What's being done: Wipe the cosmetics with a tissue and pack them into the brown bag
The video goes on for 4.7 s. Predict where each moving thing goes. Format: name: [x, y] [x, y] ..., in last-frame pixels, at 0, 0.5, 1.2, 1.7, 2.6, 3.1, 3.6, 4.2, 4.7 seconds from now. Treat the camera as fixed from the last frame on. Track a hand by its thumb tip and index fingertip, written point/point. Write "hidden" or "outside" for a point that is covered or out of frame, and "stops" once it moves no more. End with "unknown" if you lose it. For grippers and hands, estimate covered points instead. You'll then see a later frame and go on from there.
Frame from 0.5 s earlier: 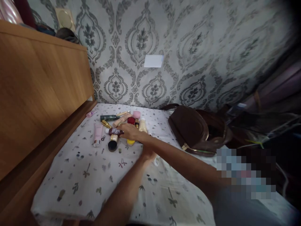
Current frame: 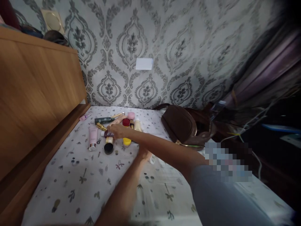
white tissue: hidden [153, 156] [156, 151] [158, 148] [154, 152] [156, 160] [156, 160] [157, 155] [170, 148]
dark red bottle with white cap: [109, 134] [124, 131] [155, 140] [160, 150] [160, 152] [163, 151] [163, 153] [161, 154] [166, 156]
right hand: [114, 137]/[109, 132] [127, 129]/[123, 125] [156, 145]/[156, 137] [162, 156]/[160, 145] [164, 158]/[161, 149] [166, 157]/[164, 147] [166, 157]/[165, 147] [163, 158]/[163, 149] [173, 158]/[165, 148]

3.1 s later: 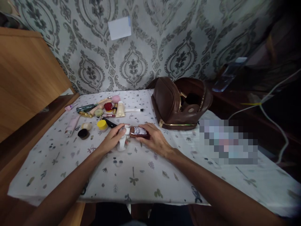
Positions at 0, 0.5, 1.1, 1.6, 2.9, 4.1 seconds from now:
white tissue: [123, 141] [123, 141] [123, 135] [132, 127] [133, 140] [138, 134]
dark red bottle with white cap: [139, 132] [138, 134] [136, 135] [135, 138] [141, 133] [141, 135]
left hand: [127, 129]/[130, 127] [129, 132]/[130, 132] [128, 128]/[128, 125] [130, 133]/[135, 120] [128, 137]/[136, 140] [134, 138]/[141, 137]
right hand: [136, 138]/[136, 127] [137, 137]/[136, 127] [132, 139]/[135, 130] [133, 137]/[131, 128] [145, 124]/[143, 123] [144, 132]/[140, 125]

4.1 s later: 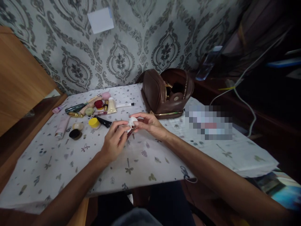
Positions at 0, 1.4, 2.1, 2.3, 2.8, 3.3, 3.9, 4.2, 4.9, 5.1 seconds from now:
white tissue: [129, 126] [118, 126] [129, 126] [129, 125] [124, 128] [118, 128] [126, 126] [131, 127] [123, 127] [122, 126]
left hand: [125, 131]/[132, 129] [117, 127]/[122, 126] [127, 129]/[133, 125] [126, 128]/[132, 125] [121, 129]/[127, 130] [116, 129]/[122, 129] [124, 129]/[130, 128] [130, 133]/[137, 132] [121, 129]/[125, 130] [120, 129]/[124, 128]
right hand: [133, 123]/[130, 118] [135, 117]/[136, 116] [133, 121]/[135, 121] [132, 122]/[132, 120] [133, 121]/[134, 119] [134, 123]/[132, 117] [133, 121]/[136, 120] [134, 119]/[138, 121] stops

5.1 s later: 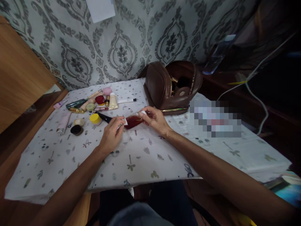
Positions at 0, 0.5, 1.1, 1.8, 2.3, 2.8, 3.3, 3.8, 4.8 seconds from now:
white tissue: [124, 122] [118, 127] [119, 129] [144, 117] [140, 119] [126, 122] [128, 125] [128, 128] [128, 132]
dark red bottle with white cap: [134, 121] [132, 120] [132, 119] [147, 119] [146, 118] [140, 114] [143, 108] [191, 55] [185, 82]
left hand: [122, 125]/[126, 124] [122, 123]/[120, 122] [124, 124]/[120, 123] [138, 123]/[143, 122] [141, 120]/[145, 121] [131, 113]/[127, 113] [131, 116]/[130, 118] unknown
right hand: [137, 114]/[140, 115] [138, 113]/[141, 117] [135, 118]/[138, 115] [137, 122]/[138, 118] [135, 123]/[133, 108] [140, 114]/[137, 105] [148, 108]/[146, 104] [192, 46]/[194, 49] [191, 84]/[185, 84]

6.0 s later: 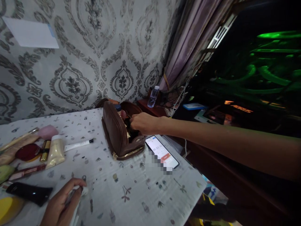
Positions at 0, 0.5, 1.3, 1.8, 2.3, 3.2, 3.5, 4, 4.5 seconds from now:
white tissue: [79, 202] [100, 168] [122, 132] [129, 150] [113, 162] [82, 185] [82, 186] [82, 181] [78, 188]
left hand: [83, 187]/[85, 187] [144, 143]/[136, 138] [125, 148]/[127, 150] [128, 147]/[134, 143] [81, 198]/[87, 190] [80, 200]/[88, 193] [79, 200]/[88, 193] [78, 198]/[87, 192] [75, 203]/[83, 193]
right hand: [138, 129]/[137, 130] [137, 131]/[134, 129] [138, 134]/[131, 132] [135, 129]/[133, 131] [120, 163]/[123, 166] [134, 121]/[128, 120] [136, 122]/[130, 120] [136, 117]/[133, 120] unknown

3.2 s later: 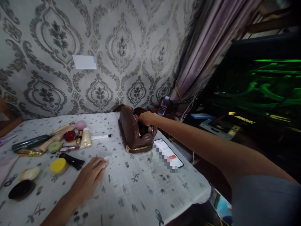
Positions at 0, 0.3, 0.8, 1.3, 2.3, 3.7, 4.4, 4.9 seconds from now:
white tissue: [106, 160] [107, 161] [106, 158] [103, 162] [95, 160] [91, 172] [92, 166] [97, 168]
small pinkish-red cosmetic: [136, 117] [136, 118] hidden hidden [96, 159] [97, 156] [106, 159] [107, 163]
left hand: [105, 168]/[109, 167] [105, 168]/[109, 167] [104, 167]/[109, 166] [101, 170]/[106, 167] [91, 163]/[91, 163] [97, 153]/[98, 154] [93, 163]/[97, 159] [99, 165]/[103, 160]

